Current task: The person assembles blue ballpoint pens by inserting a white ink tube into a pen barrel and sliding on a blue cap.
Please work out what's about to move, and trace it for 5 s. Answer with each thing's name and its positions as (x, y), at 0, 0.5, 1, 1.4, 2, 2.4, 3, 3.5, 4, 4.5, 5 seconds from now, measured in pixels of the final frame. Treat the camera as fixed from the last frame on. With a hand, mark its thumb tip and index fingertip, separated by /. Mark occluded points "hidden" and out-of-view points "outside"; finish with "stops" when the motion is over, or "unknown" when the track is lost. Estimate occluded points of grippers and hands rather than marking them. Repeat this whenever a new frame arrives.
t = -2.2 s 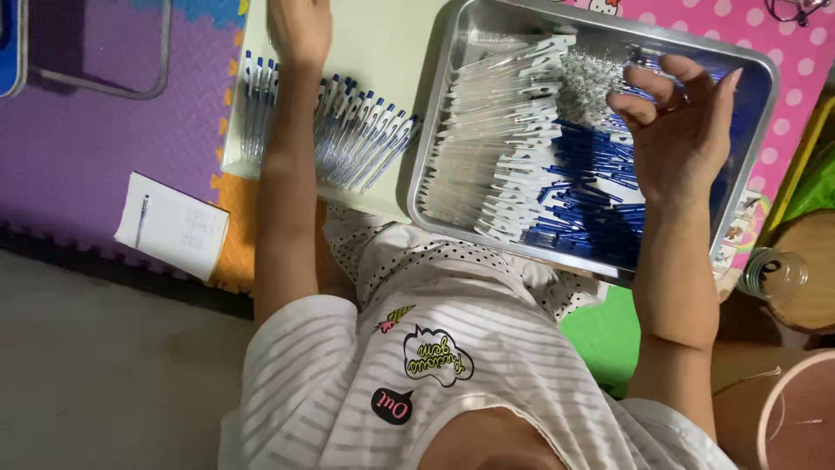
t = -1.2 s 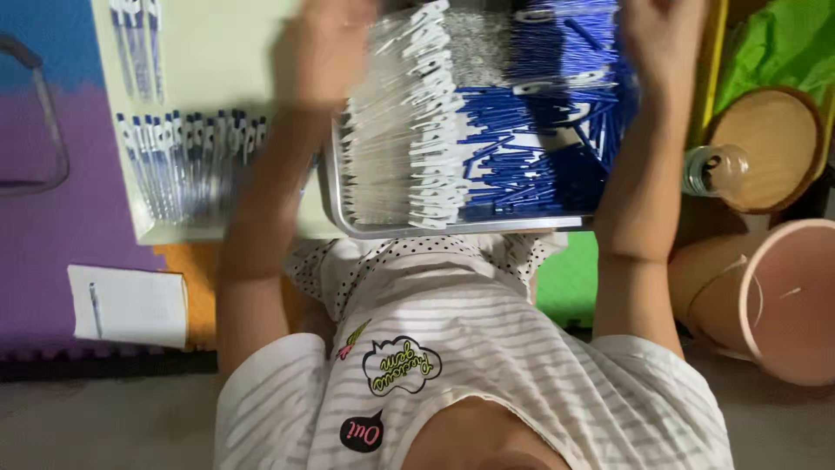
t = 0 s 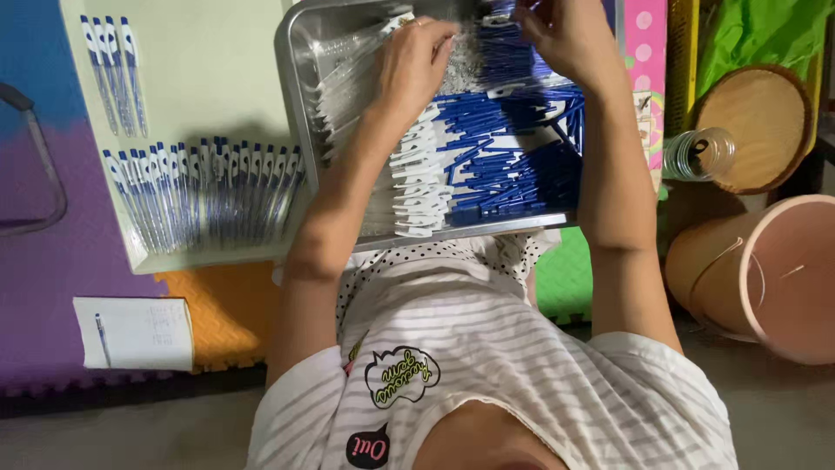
thin blue ink refill: hidden (494, 47) (461, 20) (479, 43) (484, 65) (471, 49) (478, 51) outside (513, 5) (494, 15) outside
small metal spring: hidden hidden hidden hidden hidden hidden (462, 38) (459, 29) (451, 35) (452, 27) (463, 6)
left hand: (448, 43)/(456, 30) (449, 48)/(453, 45) (452, 39)/(459, 29) (474, 63)/(473, 52) (467, 69)/(465, 42) (452, 55)/(446, 48) (459, 47)/(453, 36) (449, 46)/(449, 28) (453, 45)/(454, 27) (445, 37)/(446, 16) (400, 36)/(389, 19)
right hand: (520, 15)/(524, 8) (487, 30)/(476, 13) (463, 31)/(466, 44) (473, 39)/(473, 58) (468, 40)/(472, 59) (460, 43)/(461, 46) (479, 51)/(465, 37) outside (528, 5)/outside (475, 27)/(476, 21) outside

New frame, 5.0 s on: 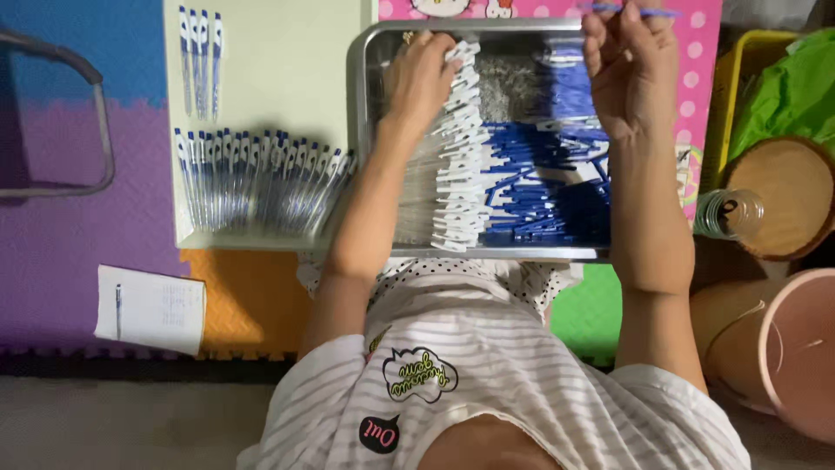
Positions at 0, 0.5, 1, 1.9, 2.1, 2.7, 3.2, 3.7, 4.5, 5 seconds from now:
thin blue ink refill: (628, 10) (592, 25) (579, 40) (584, 39) (561, 39) hidden hidden hidden hidden hidden
clear pen barrel with white clip: hidden hidden (467, 64) (508, 84) (521, 90) (510, 80) (492, 72) (480, 78) (493, 103) (468, 95)
small metal spring: (529, 46) (540, 30) (522, 47) hidden hidden hidden hidden hidden hidden hidden
left hand: (459, 65)/(451, 49) (458, 75)/(441, 65) (492, 69)/(480, 60) (515, 92)/(521, 78) (525, 95)/(530, 90) (520, 91)/(520, 60) (512, 77)/(509, 57) (506, 82)/(518, 81) (537, 116)/(530, 111) (509, 82)/(514, 76)
right hand: (621, 14)/(618, 11) (579, 29)/(578, 25) (565, 50)/(569, 39) (562, 56)/(562, 41) (551, 58)/outside (578, 61)/(574, 52) (549, 168)/(549, 172) (581, 82)/(587, 77) (556, 98)/(566, 70) (537, 114)/(547, 93)

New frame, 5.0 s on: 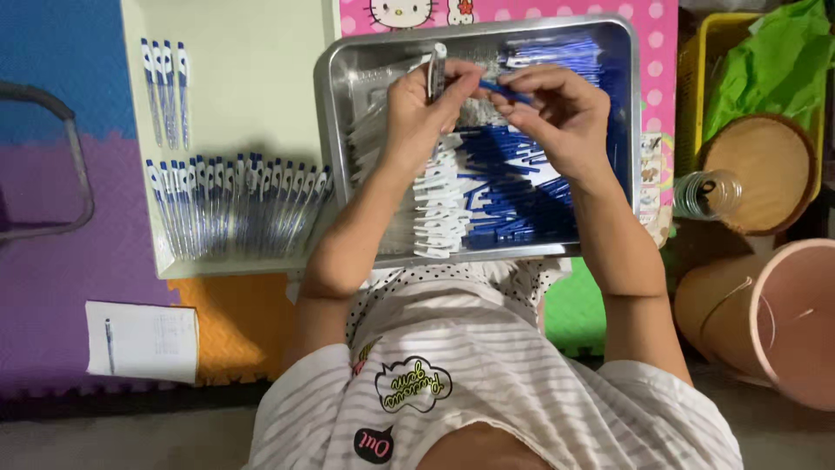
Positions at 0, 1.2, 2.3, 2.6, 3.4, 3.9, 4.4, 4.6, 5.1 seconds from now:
clear pen barrel with white clip: (436, 94) (480, 157) (488, 149) (492, 150) (494, 143) (476, 128) (497, 156) (500, 164) (498, 155)
blue pen plunger cap: (504, 91) (575, 112) (539, 101) (541, 102) (539, 99) (502, 93) (534, 117) (539, 126) (533, 117)
left hand: (475, 78)/(480, 71) (487, 162)/(519, 137) (499, 163)/(523, 141) (501, 167)/(529, 146) (501, 162)/(524, 147) (489, 143)/(509, 120) (505, 172)/(531, 147) (507, 180)/(536, 158) (505, 170)/(527, 149)
right hand: (505, 108)/(514, 85) (596, 111)/(591, 89) (537, 102)/(528, 91) (539, 106)/(529, 100) (531, 111)/(521, 90) (519, 105)/(501, 75) (546, 110)/(542, 101) (544, 117)/(543, 113) (535, 108)/(537, 106)

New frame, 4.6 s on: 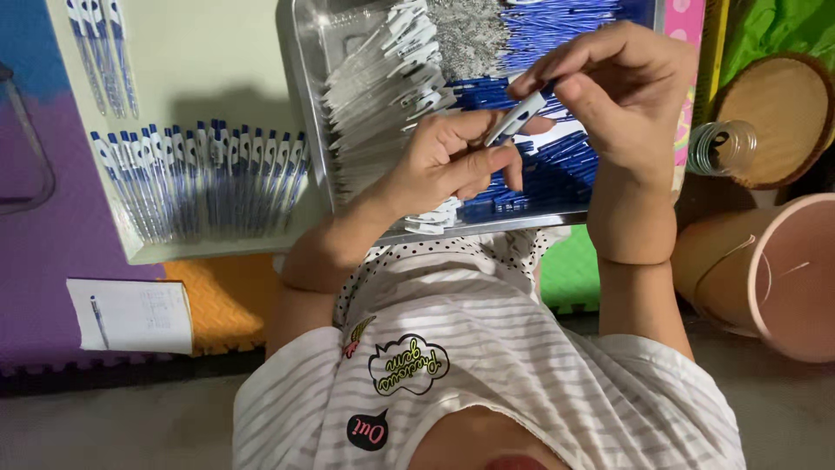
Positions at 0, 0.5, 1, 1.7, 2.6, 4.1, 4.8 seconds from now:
clear pen barrel with white clip: (501, 133) (499, 122) (504, 121) (499, 114) (498, 121) (505, 129) (496, 128)
blue pen plunger cap: (549, 87) (542, 77) (548, 79) (541, 71) (541, 78) (555, 89) (547, 84)
right hand: (556, 77)/(554, 71) (546, 66)/(547, 61) (556, 62)/(557, 66) (539, 59)/(554, 64) (544, 66)/(550, 65) (561, 71)/(563, 71) (550, 90)/(542, 75)

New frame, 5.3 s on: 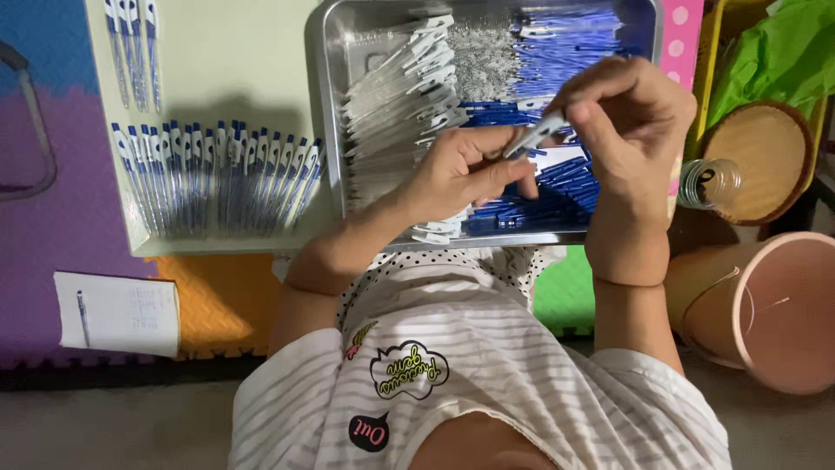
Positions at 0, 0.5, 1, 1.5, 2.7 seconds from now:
left hand: (526, 168)/(553, 143) (524, 171)/(557, 158) (529, 172)/(554, 164) (521, 166)/(552, 148) (521, 169)/(551, 154)
right hand: (570, 100)/(575, 99) (577, 110)/(565, 104) (610, 100)/(599, 92) (572, 92)/(573, 97) (579, 93)/(561, 97)

